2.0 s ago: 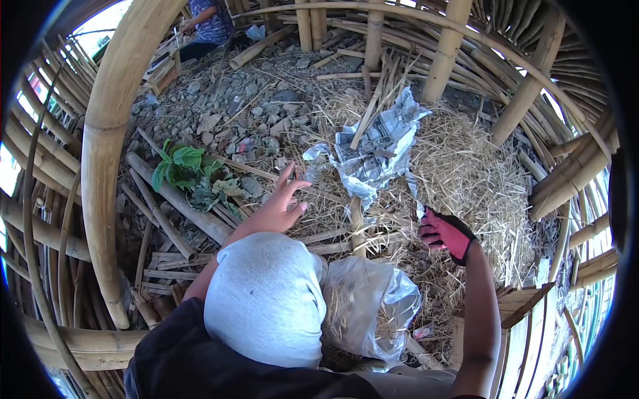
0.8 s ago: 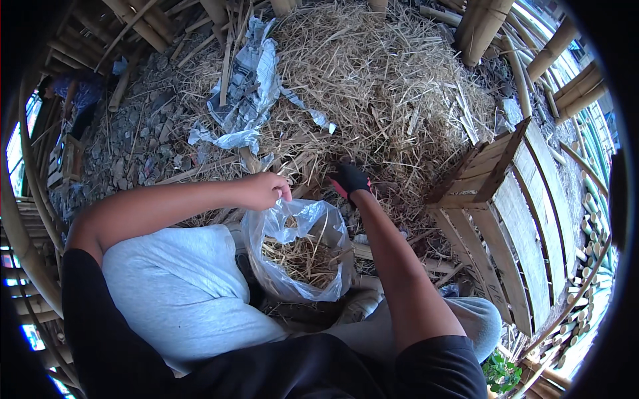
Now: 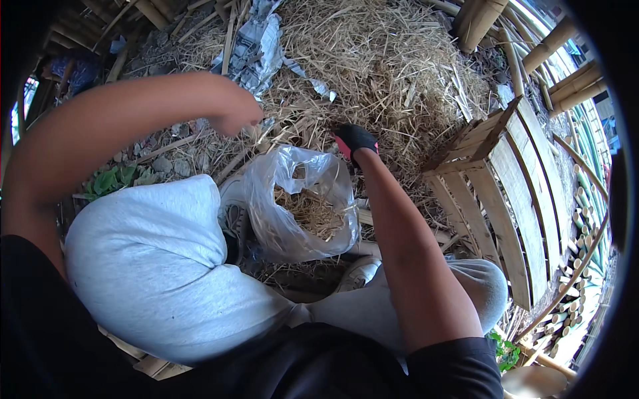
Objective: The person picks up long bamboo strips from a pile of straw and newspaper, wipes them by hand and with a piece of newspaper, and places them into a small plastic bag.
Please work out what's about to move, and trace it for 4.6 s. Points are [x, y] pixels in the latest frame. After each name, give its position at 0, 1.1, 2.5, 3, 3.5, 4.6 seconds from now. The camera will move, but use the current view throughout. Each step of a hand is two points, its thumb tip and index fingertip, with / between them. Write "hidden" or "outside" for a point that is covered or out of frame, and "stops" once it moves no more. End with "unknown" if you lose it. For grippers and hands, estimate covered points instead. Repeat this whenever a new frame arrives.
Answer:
wide bamboo strip: hidden hidden [307, 86] [343, 75] [342, 76] [389, 35]
left hand: [230, 123]/[248, 123] [278, 125]/[284, 115] [271, 102]/[278, 90] [277, 106]/[284, 101] [279, 119]/[280, 119] [281, 50]/[284, 56]
right hand: [333, 129]/[340, 129] [341, 130]/[349, 135] [330, 84]/[329, 96] [440, 85]/[433, 88] [324, 112]/[327, 109] [454, 66]/[449, 59]

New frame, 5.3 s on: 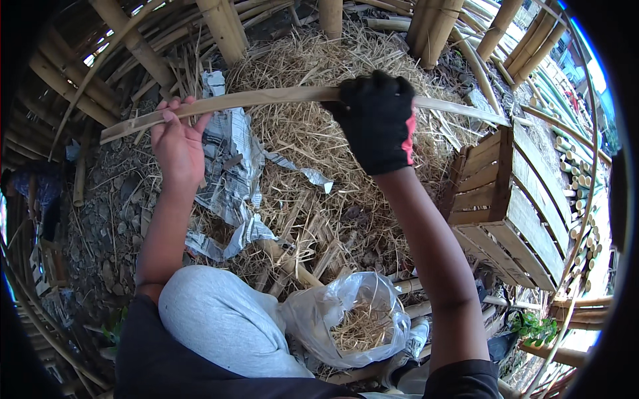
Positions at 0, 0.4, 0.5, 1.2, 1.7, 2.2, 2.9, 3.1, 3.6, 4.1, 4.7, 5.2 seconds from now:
wide bamboo strip: [305, 94] [289, 115] [280, 124] [272, 147] [173, 172] [128, 241] [89, 246] stops
left hand: [168, 108]/[169, 100] [138, 118]/[138, 114] [146, 117]/[147, 115] [200, 143]/[207, 139] [221, 202]/[219, 192] [130, 258]/[132, 257] [175, 219]/[175, 195] [217, 216]/[220, 193] [293, 219]/[293, 210] [289, 233]/[283, 224] [289, 230]/[284, 211] [252, 196]/[262, 184]
right hand: [337, 102]/[355, 93] [403, 129]/[407, 127] [403, 142]/[409, 139] [388, 188]/[392, 194] [232, 218]/[245, 222] [248, 226]/[257, 228] [284, 199]/[291, 212] [311, 198]/[311, 212] [355, 193]/[350, 204] [364, 214]/[360, 222] [358, 220]/[357, 219] [354, 222]/[355, 221]

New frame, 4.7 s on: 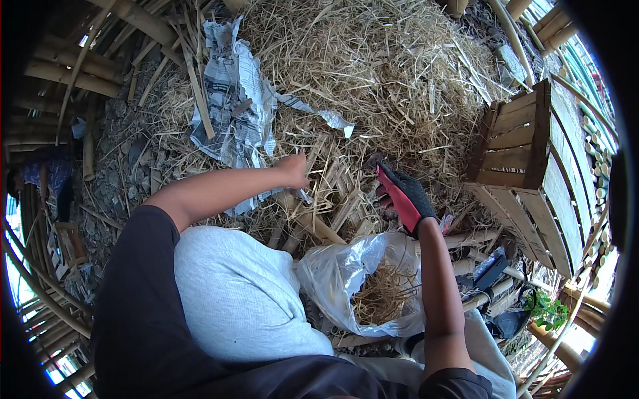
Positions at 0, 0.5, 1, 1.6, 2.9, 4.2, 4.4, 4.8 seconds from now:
thin bamboo strip: hidden hidden hidden hidden [266, 78] [378, 104] [404, 136] [344, 106]
large newspaper sheet: [235, 100] [230, 89] [216, 86] stops
left hand: [304, 178]/[298, 157] [263, 144]/[273, 130] [273, 147]/[279, 141] [274, 144]/[276, 144] [255, 109]/[265, 70] [285, 136]/[291, 130] [287, 135]/[290, 142] [245, 117]/[247, 129]
right hand: [380, 169]/[379, 167] [376, 171]/[376, 169] [370, 169]/[369, 170] [364, 178]/[366, 177] [279, 138]/[276, 140] [370, 147]/[406, 89] [319, 142]/[329, 122] [440, 108]/[443, 105]

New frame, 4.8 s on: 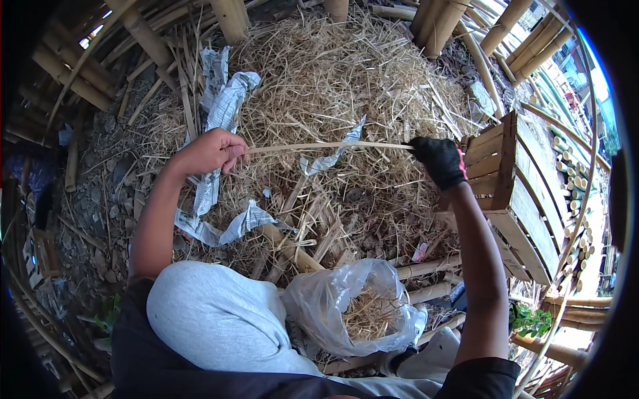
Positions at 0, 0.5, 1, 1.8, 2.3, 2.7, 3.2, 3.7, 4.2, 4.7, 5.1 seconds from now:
thin bamboo strip: [334, 145] [329, 148] [326, 131] [319, 158] [212, 104] [209, 120] [199, 112] [173, 108] [170, 73] hidden hidden
large newspaper sheet: [225, 112] [225, 112] [225, 112] [225, 112] [225, 112] [225, 112] [225, 112] [225, 112] [225, 112] [216, 127] [194, 123]
left hand: [246, 148]/[246, 160] [269, 152]/[275, 153] [212, 142]/[219, 135] [286, 164]/[290, 171] [217, 111]/[218, 107] [216, 113]/[216, 110] [251, 160]/[261, 148] [199, 141]/[200, 136] [179, 90]/[171, 91] [215, 166]/[206, 162] [166, 138]/[161, 141]
right hand: [417, 147]/[420, 144] [366, 152]/[380, 115] [418, 133]/[417, 131] [356, 149]/[357, 143] [358, 136]/[364, 137] [278, 199]/[275, 203] [256, 165]/[261, 171] [285, 182]/[285, 170] [334, 175]/[332, 185] [342, 185]/[340, 197] [334, 180]/[332, 192]

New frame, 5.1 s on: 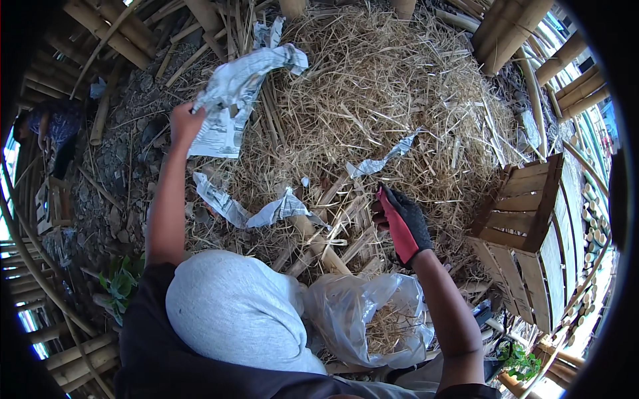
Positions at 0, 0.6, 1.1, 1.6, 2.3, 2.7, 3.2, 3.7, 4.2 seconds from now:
large newspaper sheet: [235, 95] [208, 101] stops
left hand: [200, 106]/[194, 108] [275, 144]/[278, 128] [243, 145]/[256, 140] [289, 179]/[303, 172] [320, 203]/[314, 193] [328, 197]/[323, 184] [329, 200]/[323, 183] [329, 199]/[322, 184] [333, 200]/[342, 189]
right hand: [382, 186]/[374, 196] [382, 194]/[375, 205] [405, 211]/[408, 207] [377, 205]/[377, 178] [358, 209]/[363, 186] [367, 214]/[375, 193] [370, 217]/[378, 197] [382, 217]/[391, 200] [407, 176]/[429, 164]

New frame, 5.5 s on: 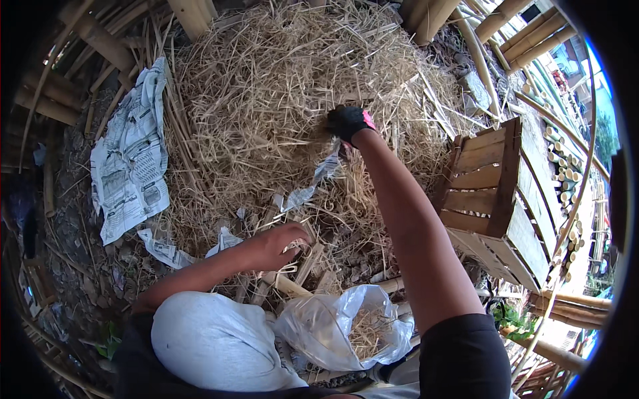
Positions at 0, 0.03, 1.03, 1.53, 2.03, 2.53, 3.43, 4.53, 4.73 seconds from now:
long thin bamboo strip: hidden hidden hidden hidden [376, 94] [408, 49] [555, 104] [243, 88] [186, 108]
left hand: [295, 249]/[305, 239] [303, 246]/[314, 236] [308, 127]/[321, 127] [345, 103]/[344, 100] [349, 82]/[347, 82] [368, 65]/[362, 67] [343, 144]/[358, 107] [134, 49]/[101, 40] [288, 135]/[318, 112]
right hand: [322, 123]/[330, 119] [331, 124]/[338, 118] [371, 234]/[385, 226] [373, 245]/[380, 242] [377, 243]/[385, 244] [394, 217]/[398, 211] unknown

